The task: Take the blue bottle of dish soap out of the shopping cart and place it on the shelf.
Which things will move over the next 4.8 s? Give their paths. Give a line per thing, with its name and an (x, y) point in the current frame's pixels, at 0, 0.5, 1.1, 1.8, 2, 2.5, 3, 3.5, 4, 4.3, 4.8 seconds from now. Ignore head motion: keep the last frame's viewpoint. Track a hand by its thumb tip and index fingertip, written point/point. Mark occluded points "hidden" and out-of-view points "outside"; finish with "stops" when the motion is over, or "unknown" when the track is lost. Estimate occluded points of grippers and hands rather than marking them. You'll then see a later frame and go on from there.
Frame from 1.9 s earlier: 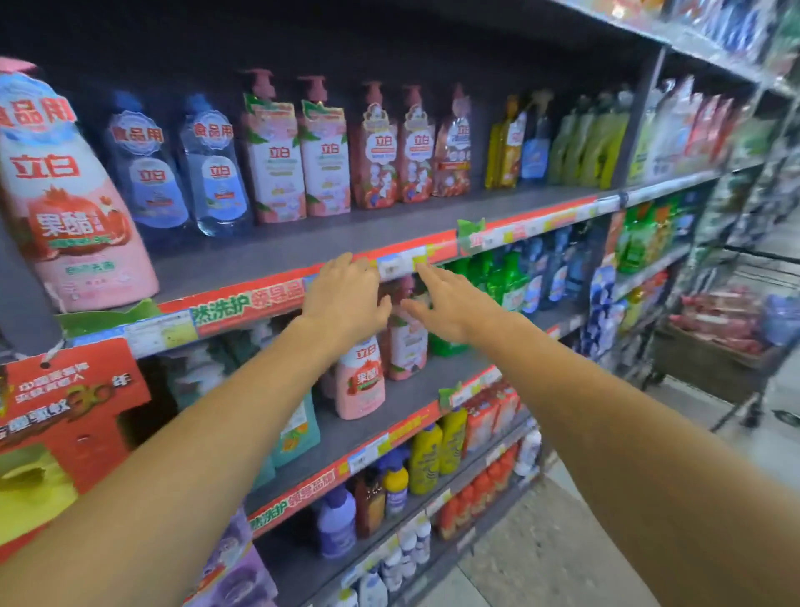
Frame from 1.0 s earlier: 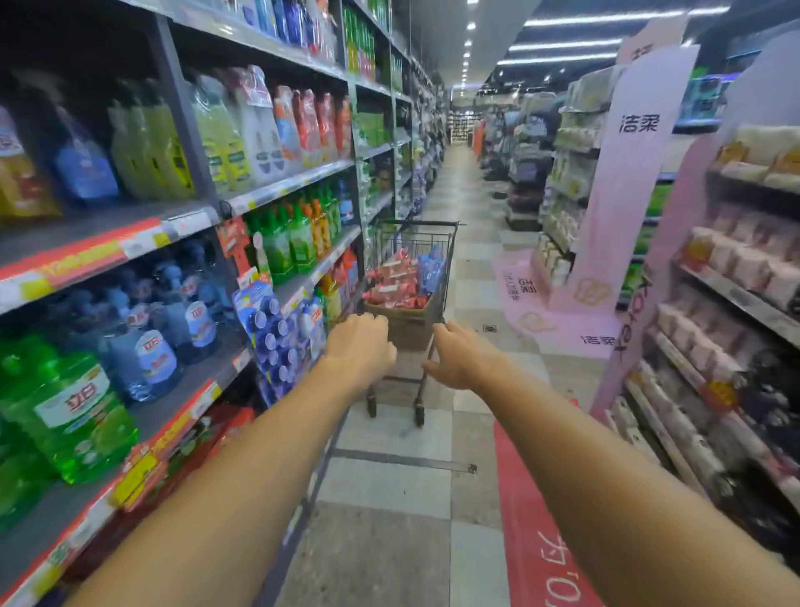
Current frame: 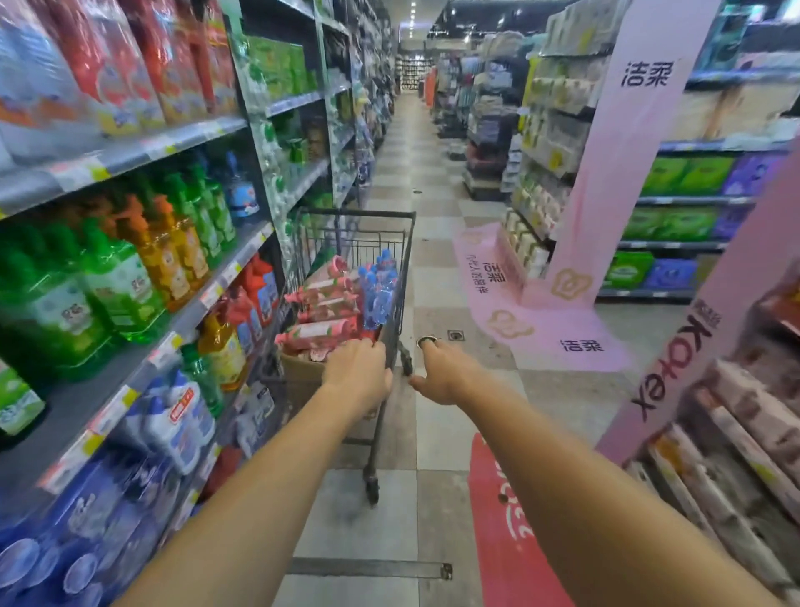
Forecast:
blue dish soap bottle: hidden hidden (381, 280) (379, 293) (378, 292) (374, 289) (370, 289) (358, 250) (360, 233) (344, 246) (249, 360)
blue dish soap bottle: hidden hidden (390, 276) (389, 283) (389, 279) (384, 280) (383, 283) (377, 244) (370, 234) (348, 246) (256, 331)
left hand: (389, 363)/(377, 351) (399, 285)/(388, 284) (382, 287)/(374, 287) (380, 296)/(365, 294) (378, 295)/(366, 292) (377, 292)/(364, 285) (376, 294)/(362, 289) (361, 251)/(342, 252) (353, 232)/(339, 226) (333, 248)/(314, 240) (225, 367)/(175, 366)
right hand: (410, 375)/(424, 347) (406, 290)/(413, 281) (390, 286)/(395, 285) (387, 292)/(392, 290) (384, 289)/(391, 284) (381, 294)/(384, 283) (382, 294)/(385, 285) (371, 246)/(368, 243) (362, 234)/(356, 225) (338, 249)/(331, 237) (237, 340)/(208, 320)

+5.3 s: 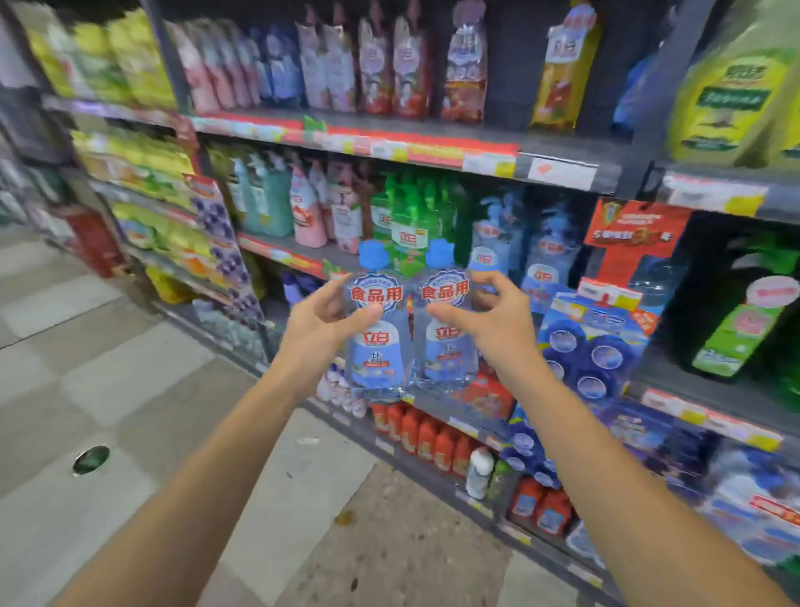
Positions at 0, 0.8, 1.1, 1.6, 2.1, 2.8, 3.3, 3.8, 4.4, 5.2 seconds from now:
blue dish soap bottle: (378, 328) (215, 180) (185, 156) (172, 90) (214, 68) (226, 82) (226, 78) (229, 72) (246, 67) (259, 68)
blue dish soap bottle: (444, 323) (260, 175) (221, 148) (194, 89) (232, 70) (235, 78) (239, 78) (234, 77) (241, 78) (242, 78)
left hand: (379, 309)/(373, 280) (207, 154)/(207, 141) (170, 130)/(174, 121) (144, 63)/(146, 52) (189, 47)/(192, 35) (199, 57)/(196, 42) (216, 82)/(197, 63) (222, 83)/(202, 63) (243, 82)/(223, 64) (256, 81)/(237, 64)
right hand: (430, 310)/(463, 289) (245, 161)/(266, 153) (207, 135)/(223, 125) (174, 70)/(192, 62) (210, 50)/(230, 41) (221, 62)/(236, 58) (222, 90)/(249, 76) (216, 92)/(244, 79) (227, 94)/(249, 80) (233, 96)/(248, 84)

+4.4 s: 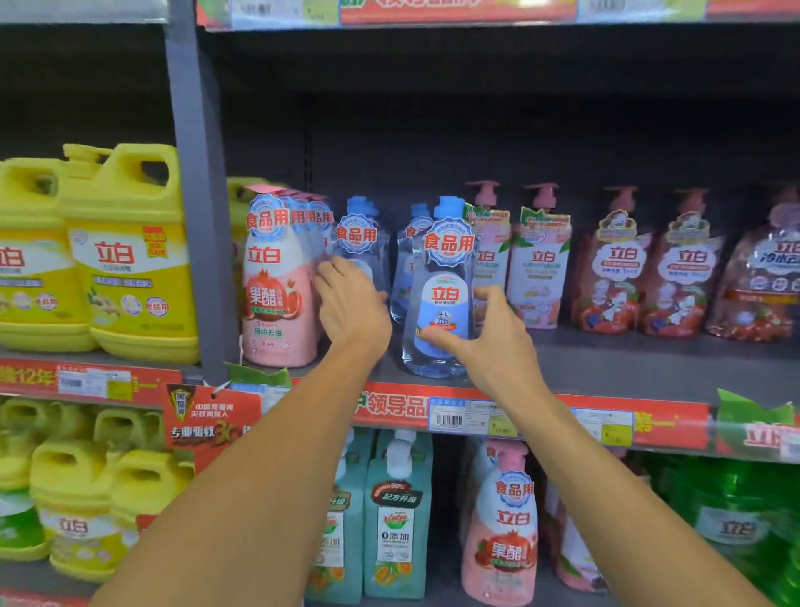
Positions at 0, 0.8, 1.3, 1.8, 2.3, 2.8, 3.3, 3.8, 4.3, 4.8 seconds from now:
blue dish soap bottle: (441, 295) (439, 293) (439, 290) (439, 291) (422, 279) (416, 274) (413, 273) (413, 273) (413, 273) hidden
left hand: (382, 291)/(333, 258) (382, 283)/(338, 254) (391, 324)/(358, 307) (392, 373)/(353, 383) (393, 370)/(353, 377) (392, 370)/(351, 380) (391, 367)/(350, 381) (390, 380)/(350, 378) (508, 519)/(508, 454) outside
right hand: (419, 331)/(464, 298) (424, 332)/(463, 306) (423, 333)/(465, 312) (411, 335)/(467, 310) (402, 318)/(445, 297) (402, 317)/(439, 292) (408, 308)/(459, 290) (421, 353)/(463, 347) (544, 521)/(601, 464) unknown

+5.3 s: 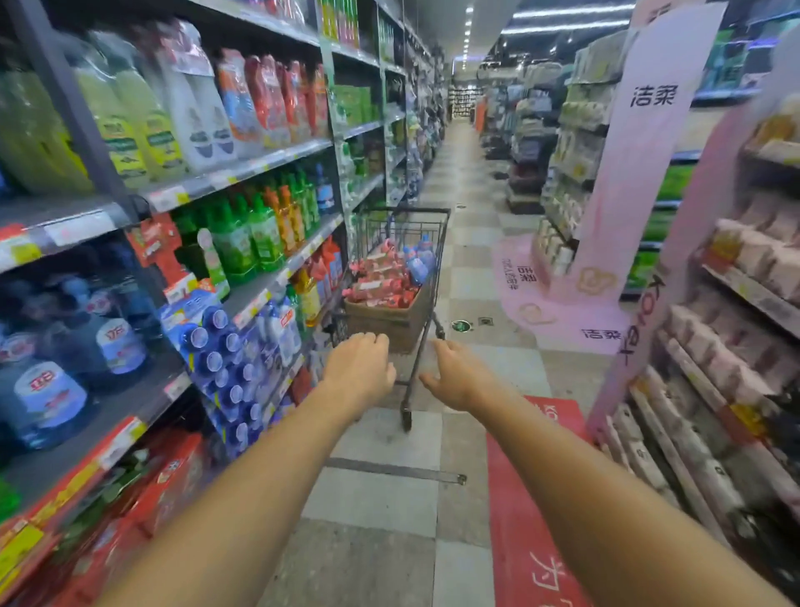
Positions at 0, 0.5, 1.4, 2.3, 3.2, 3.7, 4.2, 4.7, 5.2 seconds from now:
blue dish soap bottle: hidden (416, 269) (416, 269) (413, 267) (411, 251) (408, 236) (407, 248) (382, 291) (321, 365)
blue dish soap bottle: hidden (426, 259) (426, 259) (426, 258) (428, 244) (417, 240) (408, 247) (371, 288) (311, 356)
left hand: (391, 355)/(381, 346) (444, 273)/(437, 271) (447, 231)/(440, 230) (418, 258)/(403, 262) (418, 243)/(406, 241) (414, 231)/(403, 224) (415, 237)/(395, 239) (389, 281)/(372, 279) (334, 346)/(301, 357)
right hand: (422, 372)/(434, 345) (461, 284)/(466, 279) (454, 233)/(453, 231) (423, 249)/(429, 247) (426, 236)/(428, 229) (420, 227)/(417, 222) (416, 231)/(407, 224) (382, 269)/(364, 263) (325, 335)/(297, 324)

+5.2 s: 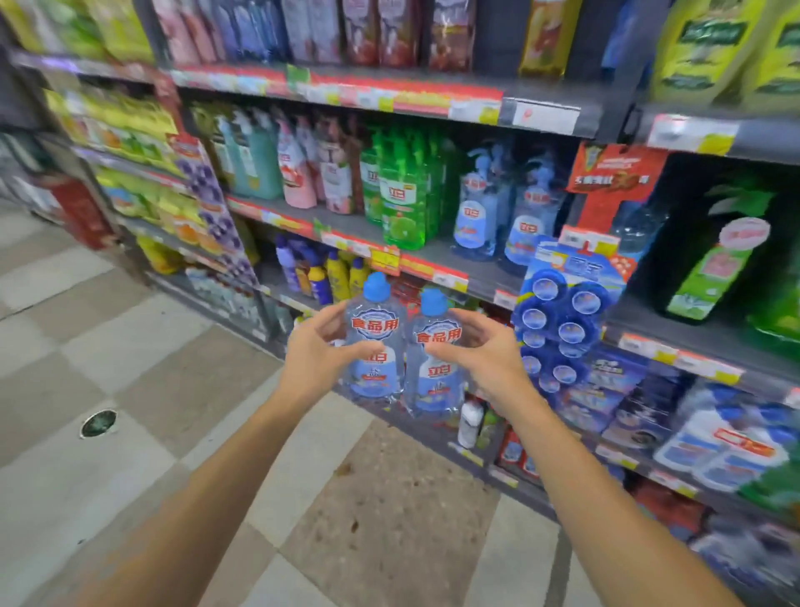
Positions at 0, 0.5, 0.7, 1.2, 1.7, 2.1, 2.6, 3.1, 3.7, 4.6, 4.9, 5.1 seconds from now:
blue dish soap bottle: (375, 343) (254, 203) (224, 146) (168, 81) (122, 26) (154, 9) (174, 10) (175, 15) (184, 23) (183, 20) (187, 19) (189, 17)
blue dish soap bottle: (435, 358) (300, 197) (268, 141) (204, 63) (161, 24) (191, 17) (204, 18) stops
left hand: (379, 347)/(362, 307) (260, 200)/(245, 173) (226, 144)/(214, 122) (168, 73)/(159, 54) (117, 14)/outside outside outside (169, 3)/outside (171, 9)/outside (191, 42)/(165, 15) (195, 46)/(173, 22) (197, 42)/(174, 16)
right hand: (426, 350)/(441, 315) (295, 195)/(306, 169) (261, 133)/(272, 114) (189, 42)/(203, 30) outside outside outside outside (192, 4)/outside (196, 44)/(209, 28) (196, 46)/(217, 30) (198, 46)/(217, 27)

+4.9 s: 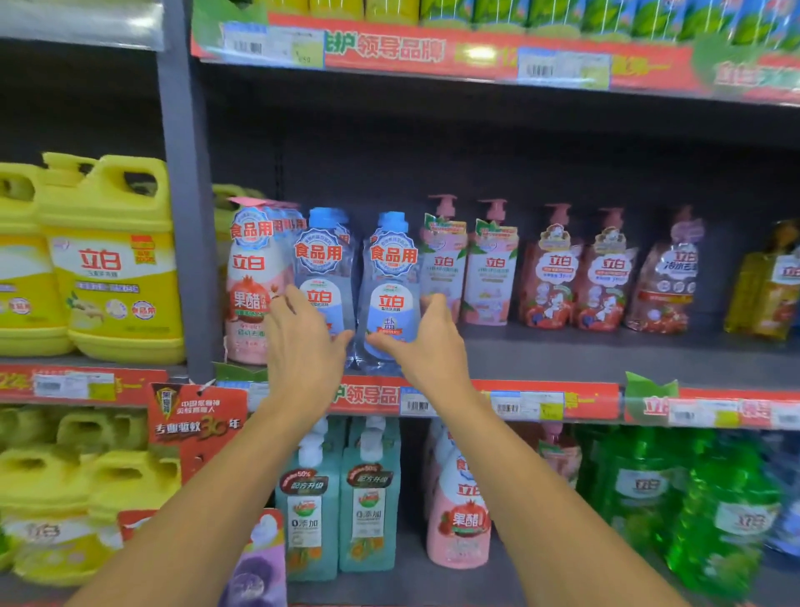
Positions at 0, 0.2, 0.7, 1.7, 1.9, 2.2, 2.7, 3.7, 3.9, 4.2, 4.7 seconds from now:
blue dish soap bottle: (322, 285) (326, 283) (330, 275) (324, 269) (329, 271) (326, 279) stops
blue dish soap bottle: (390, 297) (393, 296) (395, 296) (398, 297) (399, 295) (398, 295) (388, 289) (382, 281) stops
left hand: (346, 333)/(291, 292) (348, 326)/(294, 281) (335, 309)/(299, 272) (348, 316)/(304, 268) (350, 326)/(316, 278) (358, 357)/(331, 358) (357, 369)/(327, 376) (353, 368)/(327, 375) (350, 376)/(322, 382) (352, 382)/(331, 356) (512, 580)/(493, 541)
right hand: (367, 336)/(414, 307) (370, 336)/(414, 304) (377, 339)/(416, 307) (391, 341)/(419, 321) (393, 343)/(420, 321) (387, 347)/(424, 324) (371, 331)/(412, 307) (363, 332)/(408, 318) (357, 349)/(393, 333) (371, 383)/(402, 340) outside/(593, 538)

